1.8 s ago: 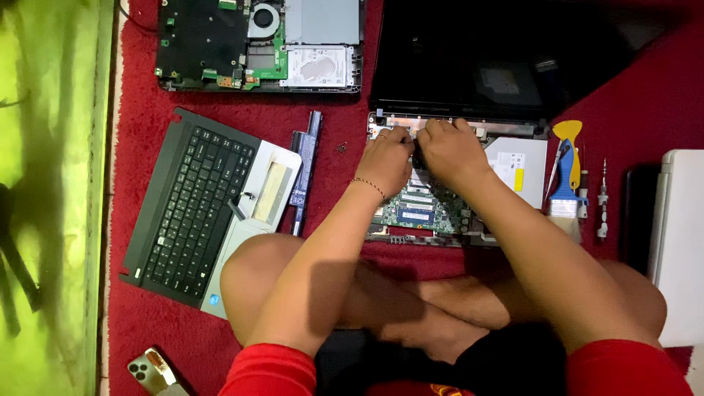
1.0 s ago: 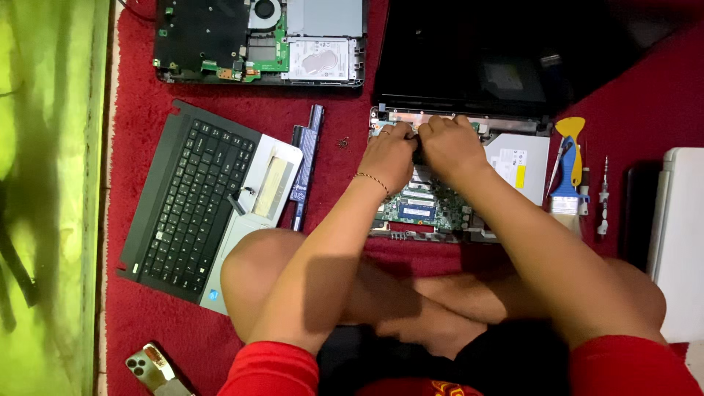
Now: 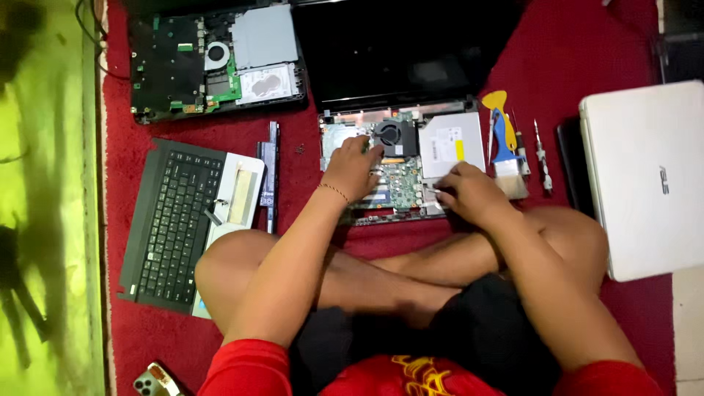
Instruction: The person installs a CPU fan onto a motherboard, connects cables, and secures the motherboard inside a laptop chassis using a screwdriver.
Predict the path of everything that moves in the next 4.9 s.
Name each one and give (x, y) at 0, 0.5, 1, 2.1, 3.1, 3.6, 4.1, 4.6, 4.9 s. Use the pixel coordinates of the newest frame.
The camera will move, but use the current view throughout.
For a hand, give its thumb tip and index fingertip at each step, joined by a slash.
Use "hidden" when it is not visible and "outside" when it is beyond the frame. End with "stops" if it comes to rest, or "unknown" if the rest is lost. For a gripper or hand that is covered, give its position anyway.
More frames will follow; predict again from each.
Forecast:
green laptop motherboard with fan: (376, 163) (376, 163) (376, 163) (372, 167) (390, 142) (397, 146) (398, 156) (382, 163) (377, 168)
left hand: (376, 178)/(379, 149) (387, 209)/(391, 172) (386, 208)/(390, 172) (329, 186)/(326, 179) (327, 154)/(321, 147) (328, 159)/(321, 153) (323, 166)/(315, 160) (315, 181)/(321, 168) (321, 185)/(321, 159)
right hand: (440, 195)/(439, 186) (451, 185)/(450, 180) (496, 139)/(495, 136) (412, 167)/(420, 156) (447, 147)/(449, 140) (483, 133)/(461, 144) (472, 144)/(453, 161) (439, 161)/(447, 135) (431, 168)/(432, 154)

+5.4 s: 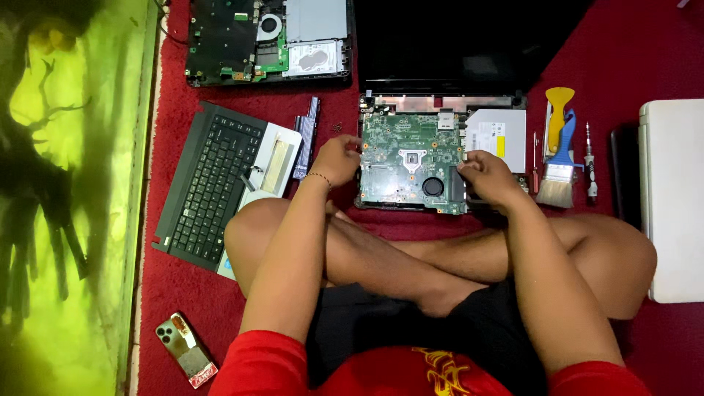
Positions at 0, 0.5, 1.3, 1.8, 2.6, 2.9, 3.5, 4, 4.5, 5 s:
green laptop motherboard with fan: (412, 160) (410, 155) (412, 153) (413, 157) (444, 133) (458, 99) (442, 74) (422, 77) (437, 102) (437, 135)
left hand: (355, 156)/(364, 147) (351, 156)/(359, 145) (350, 175)/(353, 179) (352, 176)/(353, 178) (373, 163)/(379, 147) (407, 168)/(421, 128) (412, 147)/(406, 140) (396, 130)/(384, 120) (396, 142)/(387, 130) (395, 131)/(392, 112)
right hand: (461, 167)/(465, 159) (457, 162)/(461, 152) (458, 156)/(465, 146) (459, 161)/(462, 153) (488, 141)/(501, 129) (485, 138)/(506, 126) (408, 181)/(417, 147) (488, 128)/(509, 109) (491, 126)/(488, 132) (488, 126)/(497, 106)

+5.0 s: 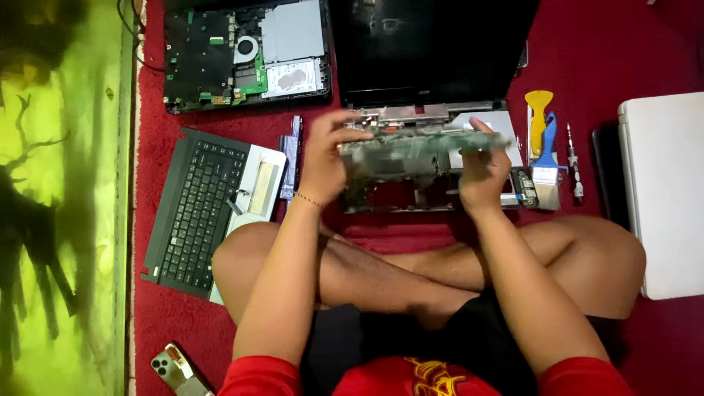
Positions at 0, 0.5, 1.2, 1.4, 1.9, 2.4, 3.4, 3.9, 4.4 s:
green laptop motherboard with fan: (418, 152) (396, 146) (403, 154) (402, 162) (398, 168) (396, 170) (397, 173) (395, 172) (388, 171)
left hand: (376, 151)/(371, 134) (360, 119)/(332, 102) (342, 180)/(344, 173) (344, 187)/(346, 185) (346, 184)/(345, 181) (344, 189)/(346, 185) (360, 185)/(355, 147) (378, 197)/(386, 159) (368, 165)/(364, 130)
right hand: (469, 139)/(476, 118) (453, 146)/(461, 119) (453, 153)/(464, 129) (452, 160)/(463, 137) (447, 166)/(459, 143) (442, 171)/(450, 151) (437, 183)/(445, 155) (414, 164)/(416, 143) (383, 124)/(379, 127)

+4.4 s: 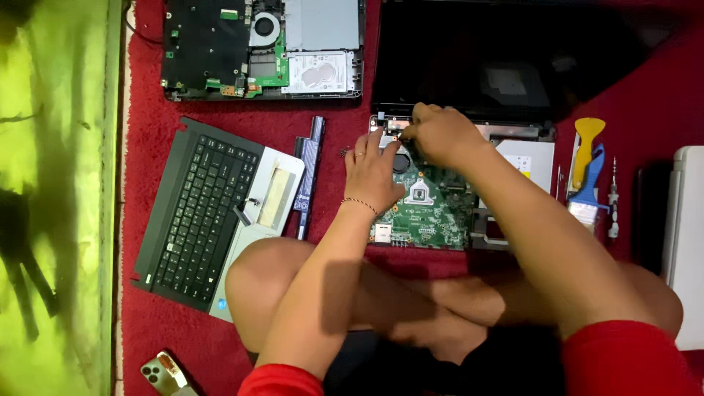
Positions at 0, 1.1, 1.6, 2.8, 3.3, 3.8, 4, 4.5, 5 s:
left hand: (398, 187)/(397, 146) (396, 163)/(383, 137) (399, 159)/(387, 135) (399, 158)/(384, 135) (398, 157)/(383, 137) (400, 161)/(386, 141) (400, 160)/(386, 144) (401, 161)/(387, 144) (399, 161)/(382, 139)
right hand: (417, 140)/(411, 141) (409, 140)/(405, 129) (414, 141)/(412, 136) (411, 139)/(414, 139) (412, 137)/(409, 137) (412, 142)/(413, 140) (409, 142)/(411, 142) (407, 145)/(411, 144) (441, 186)/(441, 164)

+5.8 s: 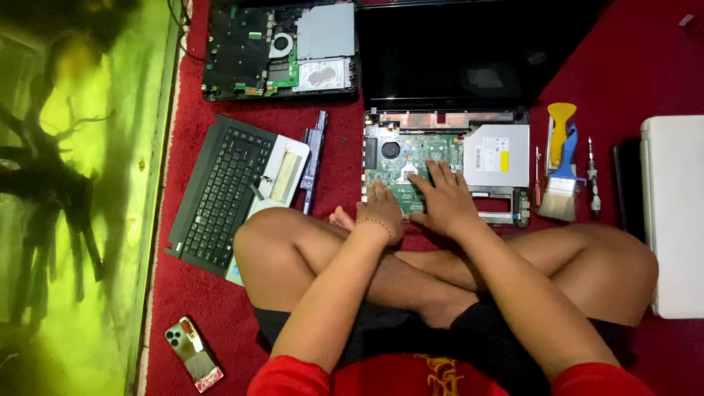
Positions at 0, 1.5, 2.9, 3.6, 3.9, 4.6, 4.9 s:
thin red-handled screwdriver: (538, 176) (538, 176) hidden (537, 159) (536, 163) (422, 194) (417, 177)
left hand: (393, 220)/(388, 192) (421, 208)/(428, 175) (414, 211)/(420, 179) (419, 207)/(423, 186) (420, 199)/(421, 181) (322, 167)/(320, 167) (337, 158)/(338, 160)
right hand: (408, 216)/(409, 175) (494, 180)/(498, 155) (512, 171)/(529, 150) (540, 166)/(542, 155) (533, 175)/(536, 166) (420, 209)/(417, 191) (425, 190)/(414, 174)

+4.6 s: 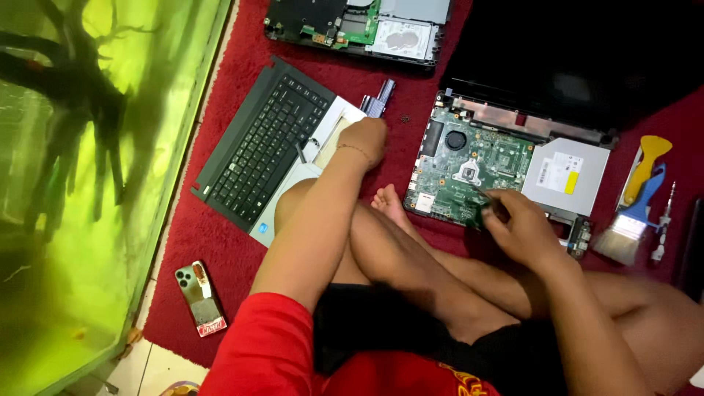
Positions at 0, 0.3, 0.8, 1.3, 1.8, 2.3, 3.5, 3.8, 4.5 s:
thin red-handled screwdriver: (487, 198) (490, 178) (517, 160) (526, 153) (521, 152) (516, 152) (440, 143) (427, 145) (427, 140)
left hand: (380, 140)/(376, 138) (400, 134)/(399, 136) (446, 135)/(444, 131) (467, 137)/(467, 123) (468, 144)/(466, 129) (455, 146)/(460, 127) (416, 151)/(411, 155) (419, 157)/(420, 144) (429, 155)/(442, 144)
right hand: (483, 214)/(484, 194) (498, 196)/(490, 175) (525, 164)/(526, 158) (545, 160)/(550, 157) (540, 159)/(545, 158) (535, 156)/(541, 152) (447, 144)/(454, 139) (433, 147)/(452, 146) (439, 141)/(446, 138)

